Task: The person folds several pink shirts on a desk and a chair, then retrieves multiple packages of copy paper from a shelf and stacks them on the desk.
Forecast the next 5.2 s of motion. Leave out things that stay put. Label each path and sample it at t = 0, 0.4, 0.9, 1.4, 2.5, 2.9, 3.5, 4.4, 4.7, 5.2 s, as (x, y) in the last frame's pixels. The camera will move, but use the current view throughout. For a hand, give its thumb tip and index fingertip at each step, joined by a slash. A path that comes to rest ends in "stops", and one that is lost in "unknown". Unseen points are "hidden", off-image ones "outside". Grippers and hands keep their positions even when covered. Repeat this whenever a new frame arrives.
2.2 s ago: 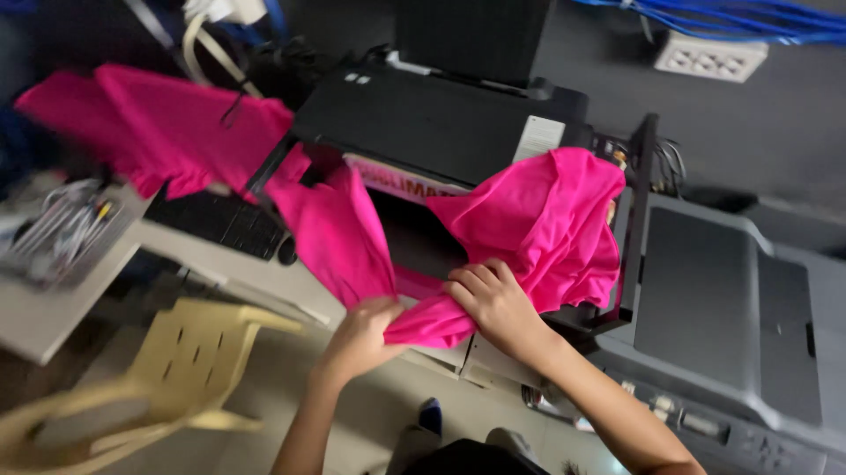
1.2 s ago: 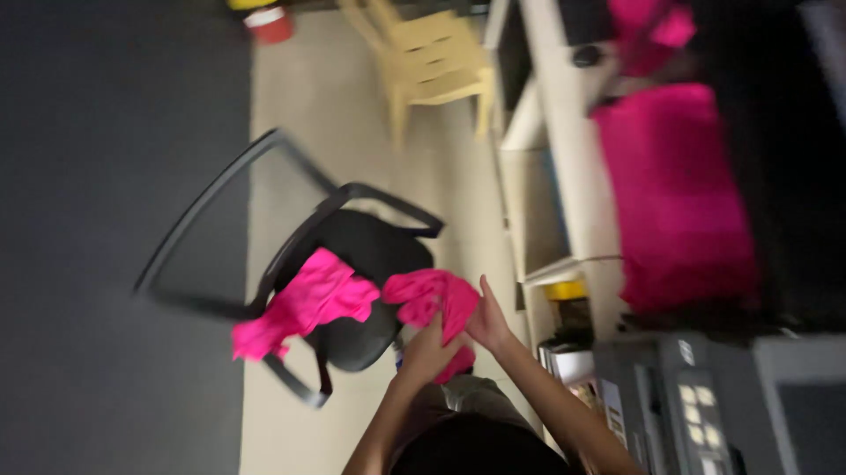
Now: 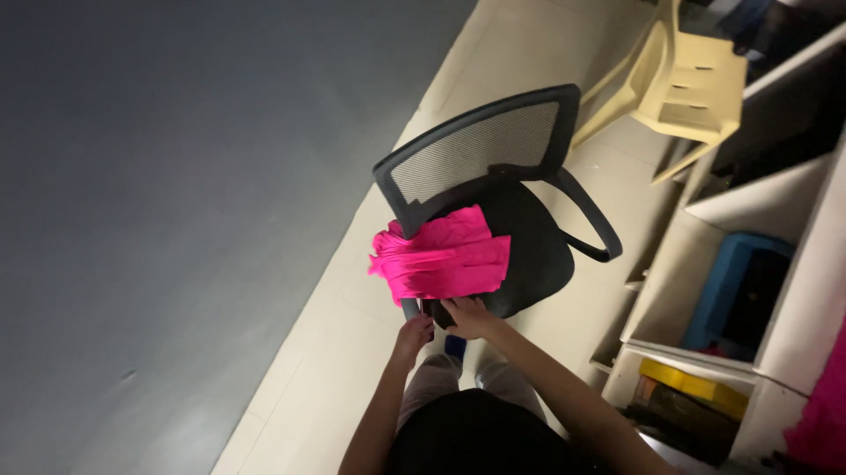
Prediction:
pink shirt: (823, 409) (823, 409) (823, 409) (823, 409) (823, 409) (823, 409) outside (830, 377) (843, 383) (843, 388)
left hand: (425, 317)/(428, 312) (475, 315)/(478, 307) (588, 381)/(597, 373) (791, 449)/(797, 445) outside outside outside outside/(844, 345) outside outside
right hand: (449, 333)/(441, 300) (476, 331)/(481, 296) (610, 392)/(632, 364) (819, 468)/outside outside outside outside (833, 413)/(836, 408) outside (826, 446)/(829, 435)

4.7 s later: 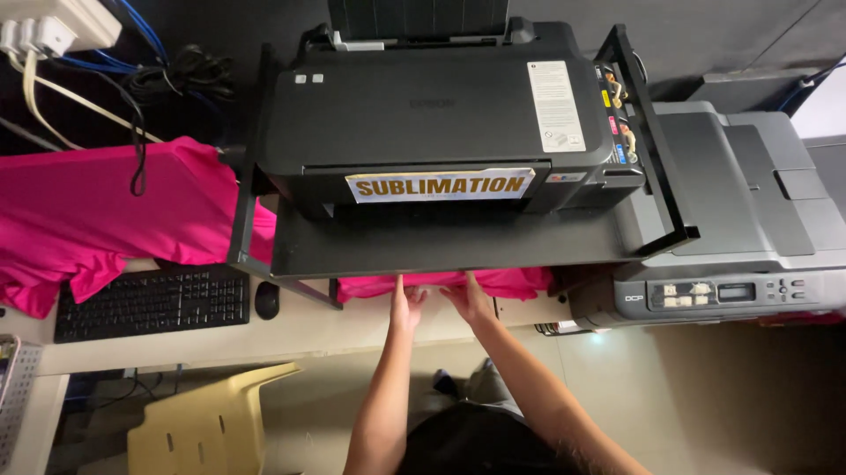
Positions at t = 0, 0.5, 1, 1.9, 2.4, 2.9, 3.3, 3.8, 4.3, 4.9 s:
pink shirt: (444, 282) (452, 283) (448, 289) (450, 274) (445, 284) (454, 292) (452, 292) (418, 332) (402, 310) (448, 282)
left hand: (399, 273)/(408, 275) (377, 280)/(382, 279) (373, 285)/(374, 286) (382, 292)/(383, 291) (375, 300)/(391, 298) (395, 314)/(402, 320) (392, 315)/(405, 306) (374, 355)/(386, 339) (355, 361)/(360, 344) (435, 337)/(437, 323)
right hand: (468, 265)/(456, 264) (499, 266)/(486, 265) (488, 265)/(479, 264) (500, 283)/(497, 286) (494, 286)/(482, 289) (491, 307)/(485, 311) (491, 311)/(486, 319) (476, 377)/(477, 381) (451, 296)/(446, 300) (448, 308)/(416, 273)

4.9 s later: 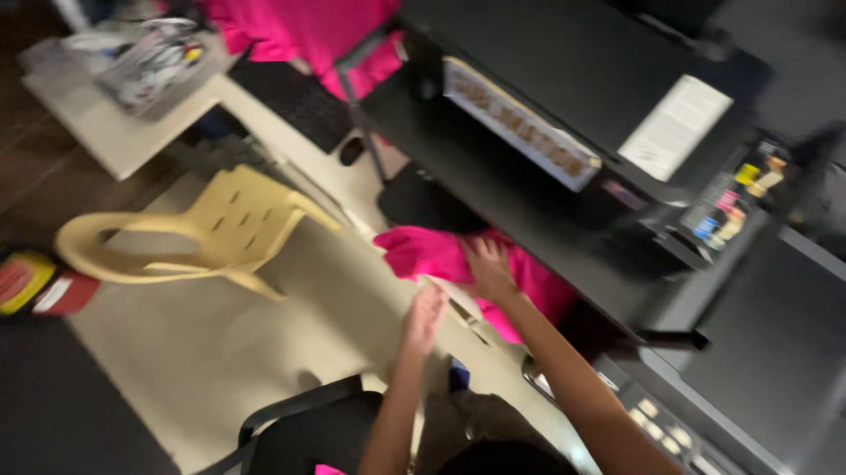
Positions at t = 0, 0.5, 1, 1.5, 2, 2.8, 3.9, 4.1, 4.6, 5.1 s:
pink shirt: (476, 270) (414, 347) (223, 422) outside outside stops
pink shirt: (311, 33) (311, 33) (311, 33) (311, 33) (311, 33) (311, 33) (311, 33) (311, 33) (319, 3) (315, 3)
left hand: (422, 291)/(436, 283) (389, 374)/(372, 354) outside outside outside (271, 357)/(270, 342) (263, 56)/(260, 27) outside (319, 12)/outside (303, 18)/outside
right hand: (454, 286)/(463, 235) (365, 378)/(370, 355) (170, 406)/(158, 397) outside/(121, 471) outside (280, 351)/(276, 347) (266, 46)/(267, 13) outside (335, 20)/outside (323, 23)/outside

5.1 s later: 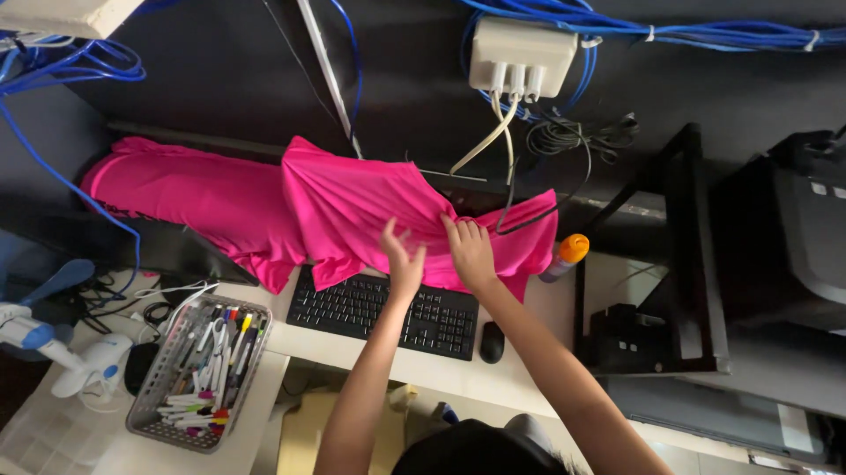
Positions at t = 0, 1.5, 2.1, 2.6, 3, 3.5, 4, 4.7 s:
pink shirt: (410, 222) (420, 387) outside outside outside outside outside outside
left hand: (425, 244)/(393, 216) (367, 381)/(390, 352) outside outside outside outside outside outside
right hand: (453, 239)/(444, 211) (498, 438)/(501, 406) outside outside outside outside unknown

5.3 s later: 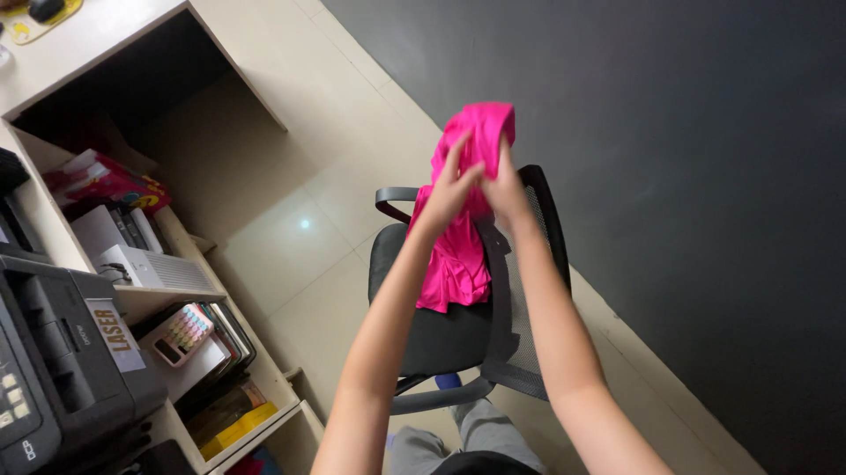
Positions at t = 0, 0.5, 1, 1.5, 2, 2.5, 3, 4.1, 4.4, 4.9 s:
pink shirt: (473, 165) (468, 250) (502, 257) (502, 257) (502, 257) hidden hidden hidden hidden hidden
pink Copy One paper package: (108, 175) (108, 175) (108, 175) (108, 175) (108, 175) (108, 175) (108, 175) (108, 175) (108, 175) (88, 197)
left hand: (481, 165)/(470, 130) (454, 312)/(451, 306) (346, 361)/(349, 350) (231, 369)/(246, 359) (210, 242)/(219, 242) (165, 195)/(174, 199) (113, 166)/(121, 171) (144, 220)/(132, 224) (158, 220)/(139, 228) (160, 218)/(136, 227)
right hand: (473, 168)/(492, 124) (463, 326)/(480, 299) (355, 359)/(350, 342) (248, 369)/(239, 358) (207, 246)/(205, 238) (157, 189)/(154, 189) (100, 161)/(97, 163) (142, 202)/(122, 194) (151, 215)/(138, 208) (154, 215)/(141, 211)

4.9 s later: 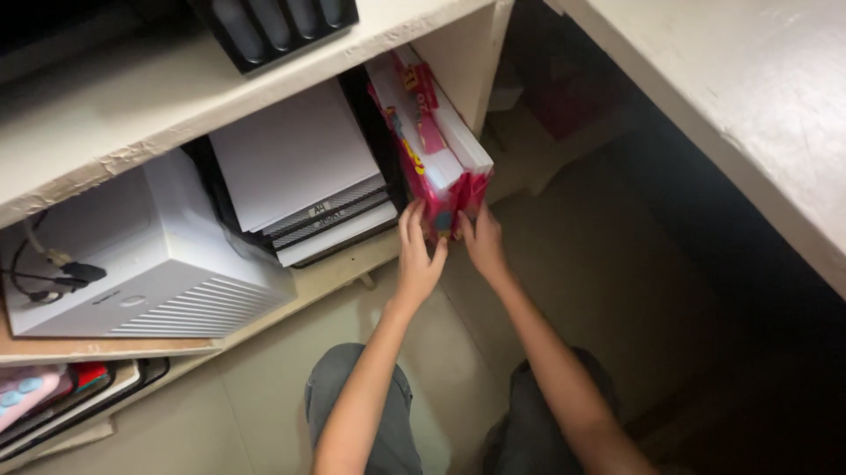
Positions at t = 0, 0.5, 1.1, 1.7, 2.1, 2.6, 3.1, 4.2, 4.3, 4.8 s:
pink Copy One paper package: (452, 142) (474, 189) (490, 230) (493, 292) (493, 291) (777, 309) hidden outside outside hidden
left hand: (442, 239)/(420, 201) (444, 253)/(419, 210) (441, 296)/(440, 279) (418, 325)/(441, 315) (412, 322)/(436, 309) (451, 267)/(466, 231) (841, 279)/(818, 205) outside outside outside
right hand: (462, 215)/(474, 192) (473, 251)/(481, 243) (480, 286)/(486, 277) (494, 343)/(496, 328) (487, 400)/(499, 361) (680, 423)/(715, 380) outside unknown

